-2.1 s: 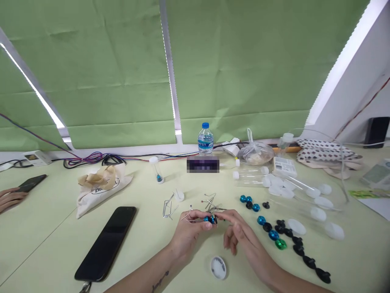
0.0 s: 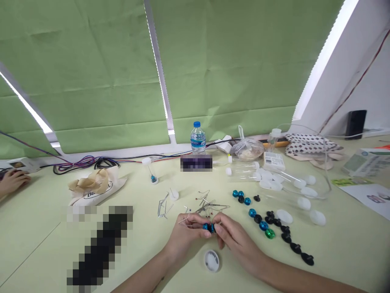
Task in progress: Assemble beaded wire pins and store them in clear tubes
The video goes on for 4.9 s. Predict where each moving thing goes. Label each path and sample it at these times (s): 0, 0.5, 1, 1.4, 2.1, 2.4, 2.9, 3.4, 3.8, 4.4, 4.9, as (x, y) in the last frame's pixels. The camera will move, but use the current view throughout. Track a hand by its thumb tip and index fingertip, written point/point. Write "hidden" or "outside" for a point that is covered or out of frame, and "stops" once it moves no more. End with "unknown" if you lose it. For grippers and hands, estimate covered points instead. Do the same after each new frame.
wire pin with blue and black beads: (207, 227) (209, 236) (176, 196) (145, 185) (194, 222) (206, 237) (208, 245) (224, 211) (226, 204) (223, 214) (209, 225)
clear tube with white base: (172, 189) (172, 189) (172, 189) (172, 189) (172, 189) (172, 189) (172, 189) (172, 189) (185, 201) (201, 224) (203, 227)
left hand: (213, 236)/(209, 225) (217, 242)/(214, 233) (175, 198)/(176, 189) (148, 185)/(148, 181) (195, 218)/(204, 212) (205, 226)/(216, 232) (210, 224)/(217, 235) (176, 184)/(165, 173) (183, 192)/(181, 181) (218, 236)/(217, 207) (213, 235)/(212, 207)
right hand: (215, 224)/(215, 233) (217, 226)/(222, 242) (216, 228)/(209, 228) (215, 227)/(208, 225) (221, 216)/(212, 216) (225, 211)/(218, 212) (221, 218)/(218, 230) (238, 195)/(234, 204) (243, 184)/(237, 185) (251, 209)/(242, 212) (236, 215)/(228, 219)

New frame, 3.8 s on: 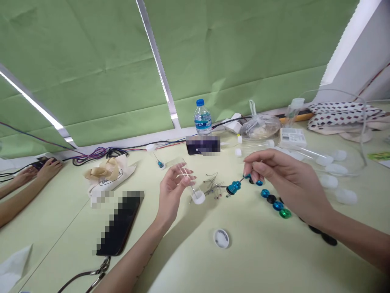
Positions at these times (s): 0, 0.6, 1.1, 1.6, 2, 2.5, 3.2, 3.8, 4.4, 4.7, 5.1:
wire pin with blue and black beads: (235, 186) (232, 196) (216, 208) (217, 211) (213, 208) (209, 206) (204, 218) (204, 213) (214, 199) (211, 193) (207, 191)
clear tube with white base: (191, 185) (209, 206) (211, 210) (216, 210) (217, 205) (213, 204) (210, 216) (211, 213) (215, 196) (211, 191) (207, 190)
left hand: (188, 175)/(186, 164) (226, 218)/(225, 190) (221, 217)/(219, 190) (223, 220)/(223, 195) (218, 217)/(221, 194) (212, 213)/(219, 192) (213, 224)/(219, 204) (218, 224)/(219, 207) (219, 221)/(213, 194) (209, 207)/(205, 189) (203, 201)/(200, 187)
right hand: (255, 164)/(248, 165) (265, 191)/(254, 195) (246, 197)/(237, 201) (245, 198)/(236, 207) (240, 193)/(236, 196) (239, 205)/(227, 209) (237, 215)/(215, 213) (230, 232)/(216, 224) (239, 188)/(226, 188) (238, 178)/(226, 178) (234, 181)/(221, 180)

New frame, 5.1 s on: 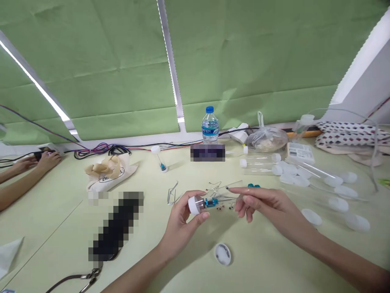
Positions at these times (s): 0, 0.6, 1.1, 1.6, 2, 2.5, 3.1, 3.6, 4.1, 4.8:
wire pin with blue and black beads: (213, 202) (216, 209) (202, 196) (200, 208) (198, 220) (198, 225) (206, 219) (207, 215) (204, 215) (205, 222)
clear tube with white base: (212, 200) (220, 200) (200, 188) (196, 203) (200, 210) (201, 218) (213, 219) (209, 216) (213, 218) (217, 228)
left hand: (208, 211)/(205, 196) (213, 217)/(212, 207) (207, 206)/(202, 200) (200, 201)/(202, 210) (195, 202)/(208, 219) (193, 203)/(210, 230) (211, 235)/(209, 204) (210, 229)/(199, 208) (203, 218)/(205, 209) (201, 224)/(207, 217)
right hand: (243, 195)/(228, 191) (248, 192)/(241, 192) (253, 177)/(249, 174) (342, 205)/(339, 199) (301, 200)/(293, 197) (223, 205)/(216, 196) (246, 244)/(226, 223) (246, 234)/(229, 218) (246, 236)/(222, 217) (256, 235)/(252, 235)

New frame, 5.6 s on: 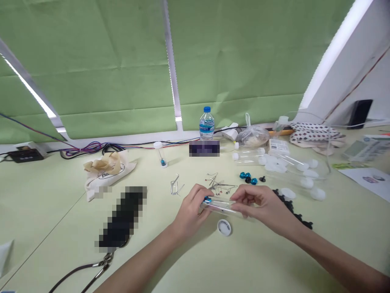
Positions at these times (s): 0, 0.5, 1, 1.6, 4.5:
wire pin with blue and black beads: (209, 200) (198, 195) (201, 201) (205, 197) (160, 166)
clear tube with white base: (221, 207) (199, 184) (202, 189) (213, 188) (157, 161)
white tube cap: hidden (283, 168) (273, 161) (227, 177) (151, 150)
left hand: (211, 205)/(216, 199) (199, 183)/(204, 183) (202, 184)/(210, 188) (212, 196)/(216, 191) (178, 177)/(178, 178)
right hand: (231, 204)/(232, 208) (293, 161)/(289, 166) (282, 156)/(282, 162) (226, 185)/(218, 174) unknown

